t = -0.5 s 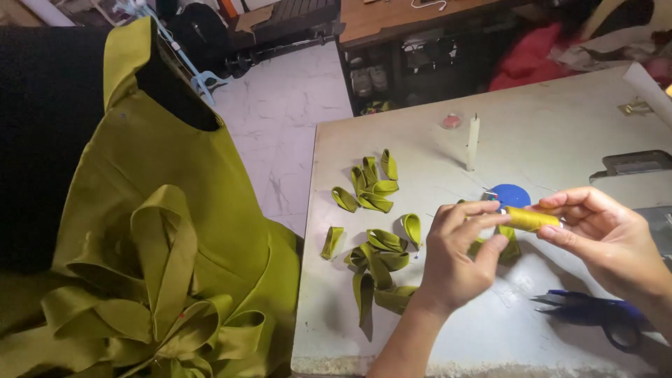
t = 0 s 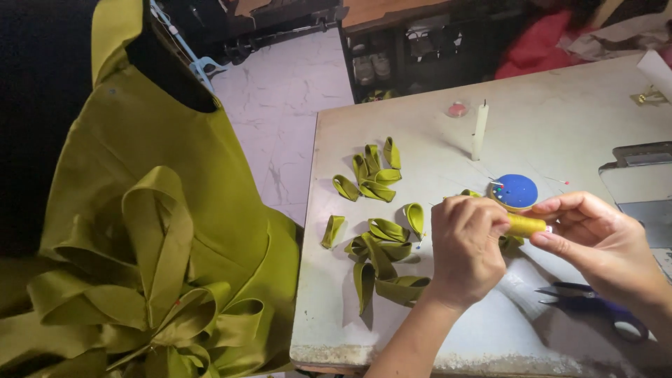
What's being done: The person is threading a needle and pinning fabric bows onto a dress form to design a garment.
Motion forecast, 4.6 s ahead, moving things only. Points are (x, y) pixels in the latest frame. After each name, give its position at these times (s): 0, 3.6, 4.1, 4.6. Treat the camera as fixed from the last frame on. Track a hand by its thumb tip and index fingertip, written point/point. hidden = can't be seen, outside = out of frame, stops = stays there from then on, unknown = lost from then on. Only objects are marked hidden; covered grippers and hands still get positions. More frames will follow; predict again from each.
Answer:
yellow thread spool: (523, 225) (479, 195) (454, 185) (496, 204)
left hand: (498, 220)/(503, 227) (464, 204)/(464, 183) (439, 189)/(434, 170) (484, 216)/(478, 187)

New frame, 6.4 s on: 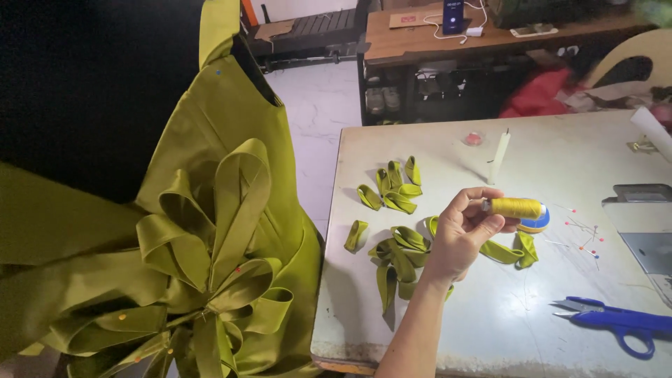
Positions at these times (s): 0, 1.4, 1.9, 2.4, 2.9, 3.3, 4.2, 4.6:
yellow thread spool: (514, 208) (528, 224) (448, 213) (438, 220) stops
length of yellow thread: hidden hidden hidden hidden hidden (554, 263) (546, 277) (550, 271)
left hand: (501, 217)/(498, 195) (509, 220)/(517, 202) (452, 214)/(454, 202) (462, 218)/(444, 203) (561, 285)/(562, 264) (566, 302)/(571, 283) (545, 265)/(542, 265) (525, 245)/(517, 236)

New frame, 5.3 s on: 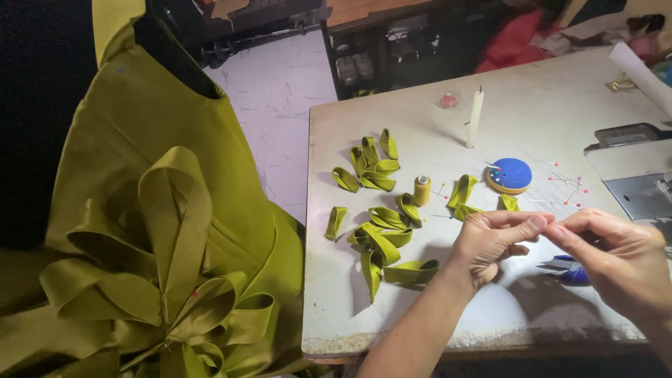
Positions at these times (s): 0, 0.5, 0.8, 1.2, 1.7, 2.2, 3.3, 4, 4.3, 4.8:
length of yellow thread: (547, 224) (539, 229) (533, 223) (531, 229) (535, 236) (522, 207) (553, 220) (546, 219) (549, 218) (557, 227)
left hand: (543, 222)/(546, 217) (537, 216)/(537, 215) (526, 206)/(525, 204) (521, 200)/(522, 199) (518, 198)/(520, 195) (527, 204)/(529, 204) (551, 226)/(548, 216) (544, 216)/(542, 216) (544, 219)/(543, 211) (547, 237)/(560, 221)
right hand: (549, 228)/(551, 240) (540, 238)/(544, 247) (541, 236)/(545, 247) (546, 243)/(535, 247) (553, 248)/(544, 254) (555, 208)/(524, 206) (562, 227)/(560, 236) (556, 226)/(553, 236) (559, 224)/(553, 236) (561, 235)/(561, 246)

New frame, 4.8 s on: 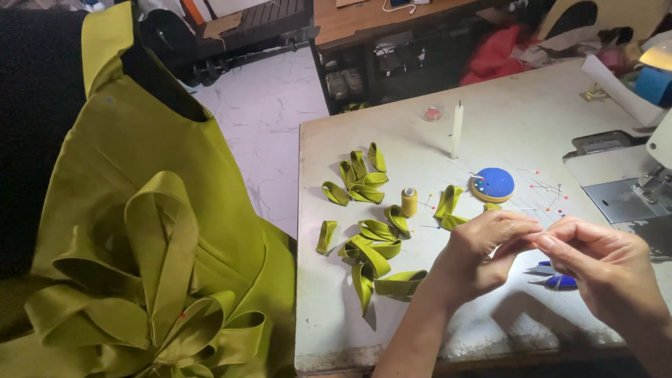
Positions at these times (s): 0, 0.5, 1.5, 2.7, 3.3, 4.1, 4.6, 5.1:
length of yellow thread: (539, 236) (536, 246) (546, 234) (558, 227) (585, 208) (547, 166) (584, 204) (575, 202)
left hand: (529, 246)/(540, 230) (519, 242)/(523, 249) (520, 231)/(532, 222) (490, 219)/(491, 225) (485, 208)/(491, 206) (505, 173)/(506, 171) (548, 152)/(545, 151) (546, 158)/(547, 157)
right hand: (544, 243)/(545, 254) (542, 254)/(537, 238) (555, 237)/(558, 245) (565, 234)/(571, 232) (568, 172)/(567, 166) (551, 166)/(557, 163) (558, 143)/(565, 145) (558, 149)/(564, 154)

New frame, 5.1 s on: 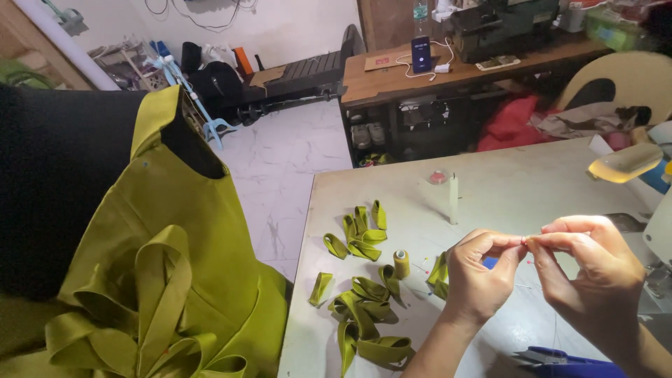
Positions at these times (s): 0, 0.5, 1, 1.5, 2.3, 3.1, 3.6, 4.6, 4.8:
length of yellow thread: (549, 294) (550, 296) (535, 286) (527, 287) (530, 286) (532, 287) (535, 290) (549, 318) (549, 320)

